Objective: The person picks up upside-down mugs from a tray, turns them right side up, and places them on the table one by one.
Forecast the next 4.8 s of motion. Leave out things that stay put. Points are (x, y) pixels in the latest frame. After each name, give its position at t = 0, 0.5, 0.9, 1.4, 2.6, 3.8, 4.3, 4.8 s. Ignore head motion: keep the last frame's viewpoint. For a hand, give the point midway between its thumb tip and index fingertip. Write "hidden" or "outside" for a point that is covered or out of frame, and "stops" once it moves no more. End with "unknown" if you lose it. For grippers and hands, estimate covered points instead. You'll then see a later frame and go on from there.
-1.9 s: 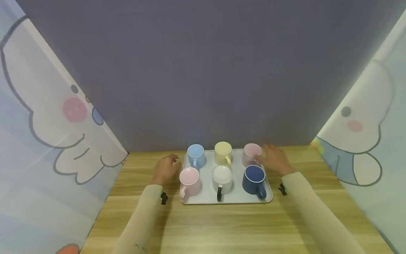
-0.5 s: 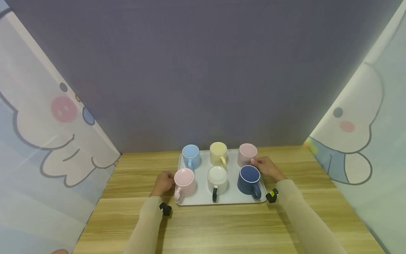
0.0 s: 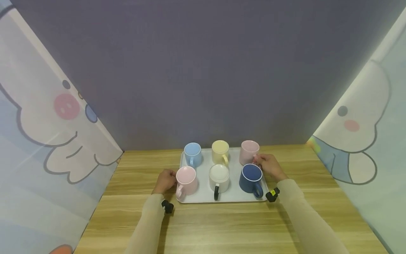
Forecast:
pink mug: (249, 152) (251, 150) (252, 147) (251, 142) (249, 141) (247, 143) (245, 143) (234, 145)
left hand: (172, 182) (172, 182) (172, 182) (173, 182) (173, 182) (173, 181) (172, 164) (213, 164)
right hand: (256, 161) (258, 158) (260, 155) (259, 152) (260, 150) (258, 154) (255, 154) (246, 158)

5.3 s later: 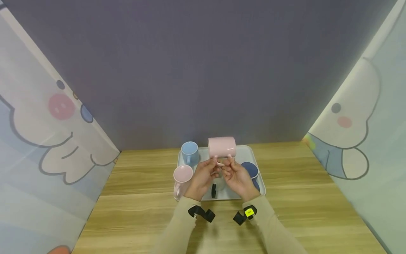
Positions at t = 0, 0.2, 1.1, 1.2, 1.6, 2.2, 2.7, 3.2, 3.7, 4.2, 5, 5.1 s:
pink mug: (222, 148) (219, 147) (183, 139) (178, 139) (168, 142) (166, 151) stops
left hand: (218, 162) (216, 161) (179, 153) (175, 152) (166, 154) (164, 160) (165, 160) (165, 160) (163, 165) (173, 186) (179, 192) (179, 192)
right hand: (232, 160) (228, 161) (261, 163) (263, 165) (263, 175) stops

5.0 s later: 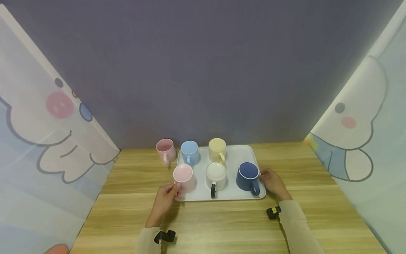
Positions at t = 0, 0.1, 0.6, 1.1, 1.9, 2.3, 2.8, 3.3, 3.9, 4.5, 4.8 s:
light pink mug: (184, 178) (184, 178) (181, 176) (180, 165) (188, 151) (193, 148) (196, 147) stops
left hand: (178, 192) (178, 192) (173, 190) (170, 179) (179, 162) (184, 158) (187, 156) (188, 156) (186, 157) (185, 155) (187, 157)

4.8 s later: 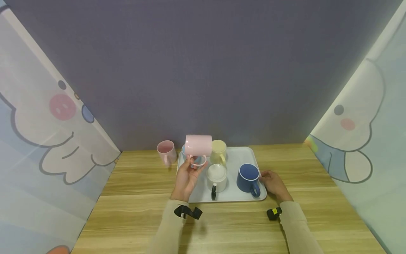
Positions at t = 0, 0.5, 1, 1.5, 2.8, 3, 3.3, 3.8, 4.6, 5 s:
light pink mug: (199, 146) (200, 147) (204, 146) (207, 146) (211, 146) (211, 146) (214, 147) (226, 143) (253, 140) (261, 141)
left hand: (188, 158) (191, 159) (195, 158) (198, 161) (205, 161) (207, 162) (211, 163) (195, 169) (173, 184) (173, 185)
right hand: (263, 180) (263, 181) (264, 175) (242, 161) (220, 163) (221, 163) (222, 162) (231, 160) (255, 157) (264, 155)

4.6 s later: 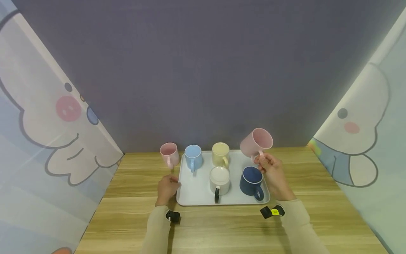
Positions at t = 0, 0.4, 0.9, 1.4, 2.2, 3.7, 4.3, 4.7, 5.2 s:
light pink mug: (256, 143) (265, 143) (270, 146) stops
right hand: (258, 160) (267, 157) (273, 158) (274, 161) (275, 158) (266, 183) (263, 192) (260, 193) (257, 194)

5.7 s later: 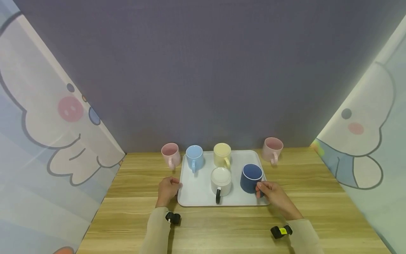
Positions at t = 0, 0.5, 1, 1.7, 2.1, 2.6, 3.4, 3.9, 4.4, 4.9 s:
dark blue mug: (251, 178) (250, 172) (250, 166) (249, 158) (249, 155) (250, 153) (245, 152) stops
right hand: (259, 191) (257, 183) (257, 177) (257, 169) (257, 166) (256, 164) stops

